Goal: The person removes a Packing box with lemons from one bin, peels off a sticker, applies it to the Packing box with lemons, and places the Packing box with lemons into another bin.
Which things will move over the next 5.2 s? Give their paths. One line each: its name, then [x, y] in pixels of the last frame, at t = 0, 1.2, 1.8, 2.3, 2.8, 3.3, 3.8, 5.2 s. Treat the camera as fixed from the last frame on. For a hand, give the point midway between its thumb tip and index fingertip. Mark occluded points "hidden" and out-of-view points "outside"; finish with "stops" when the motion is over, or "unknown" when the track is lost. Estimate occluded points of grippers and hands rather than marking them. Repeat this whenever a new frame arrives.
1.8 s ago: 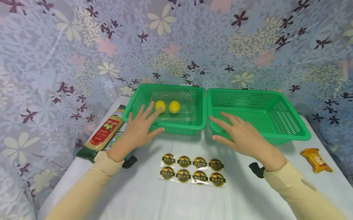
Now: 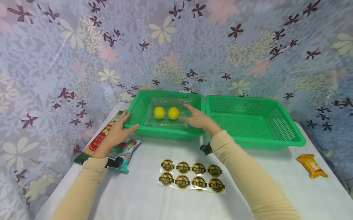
clear plastic box with lemons: [169, 112] [167, 112] [166, 110] [167, 109] [170, 108] [180, 109] [196, 114] [249, 138]
right hand: [185, 110] [185, 112] [187, 111] [190, 109] [196, 110] [209, 112] [226, 116] [286, 146]

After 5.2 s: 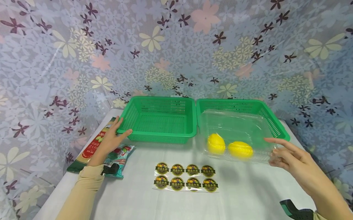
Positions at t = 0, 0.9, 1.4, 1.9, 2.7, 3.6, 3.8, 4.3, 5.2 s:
clear plastic box with lemons: [237, 136] [256, 157] [260, 164] [260, 167] stops
right hand: [271, 142] [293, 166] [294, 171] [297, 176] [296, 175] [293, 170] [295, 171] [299, 161] [208, 157]

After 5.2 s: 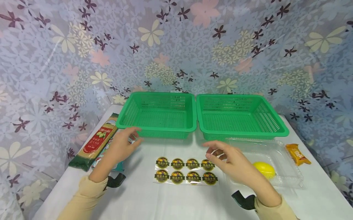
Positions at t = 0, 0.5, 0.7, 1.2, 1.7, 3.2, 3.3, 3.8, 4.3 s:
round black and gold sticker: [162, 163] [162, 163] [162, 163] [162, 163] [162, 163] [161, 155] stops
left hand: [147, 134] [157, 151] [158, 154] [160, 158] [162, 160] [161, 155] stops
right hand: [208, 150] [180, 154] [176, 154] [171, 156] [169, 157] [167, 151] stops

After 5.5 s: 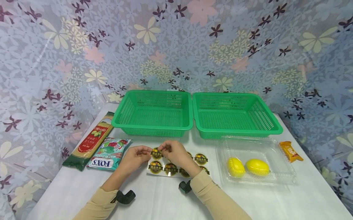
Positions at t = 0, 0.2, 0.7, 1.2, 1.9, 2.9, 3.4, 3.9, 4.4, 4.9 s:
round black and gold sticker: [157, 153] [157, 153] [157, 153] [157, 153] [160, 152] [181, 150] [198, 150] [214, 152] [219, 154] [222, 153]
left hand: [156, 154] [157, 154] [157, 154] [157, 155] [156, 157] [155, 153] [177, 150] [208, 151] [216, 154] [220, 154]
right hand: [166, 152] [165, 151] [166, 151] [166, 151] [169, 149] [188, 146] [205, 145] [220, 147] [226, 149] [229, 148]

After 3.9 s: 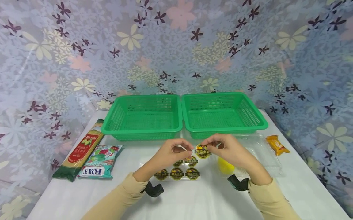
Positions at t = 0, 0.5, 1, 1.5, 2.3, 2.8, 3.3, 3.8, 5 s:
round black and gold sticker: [202, 151] [207, 153] [210, 152] [215, 150] [231, 149] [241, 149] [244, 149] stops
left hand: [197, 151] [205, 152] [209, 152] [213, 151] [230, 150] [238, 152] [243, 152] stops
right hand: [208, 146] [213, 147] [216, 146] [226, 149] [240, 148] [249, 147] [252, 148] stops

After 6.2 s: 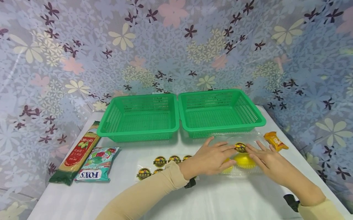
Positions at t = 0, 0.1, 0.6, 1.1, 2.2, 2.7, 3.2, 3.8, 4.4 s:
clear plastic box with lemons: [241, 154] [241, 154] [241, 154] [241, 154] [242, 154] [242, 154] [244, 153] [249, 150] [252, 154]
round black and gold sticker: [240, 148] [241, 147] [242, 147] [242, 147] [243, 147] [243, 147] [246, 146] [251, 142] [253, 147]
left hand: [241, 156] [240, 156] [227, 146] [203, 127] [196, 125] stops
right hand: [249, 152] [250, 152] [255, 149] [266, 145] [267, 145] [266, 145] [269, 143] [275, 138] [280, 141]

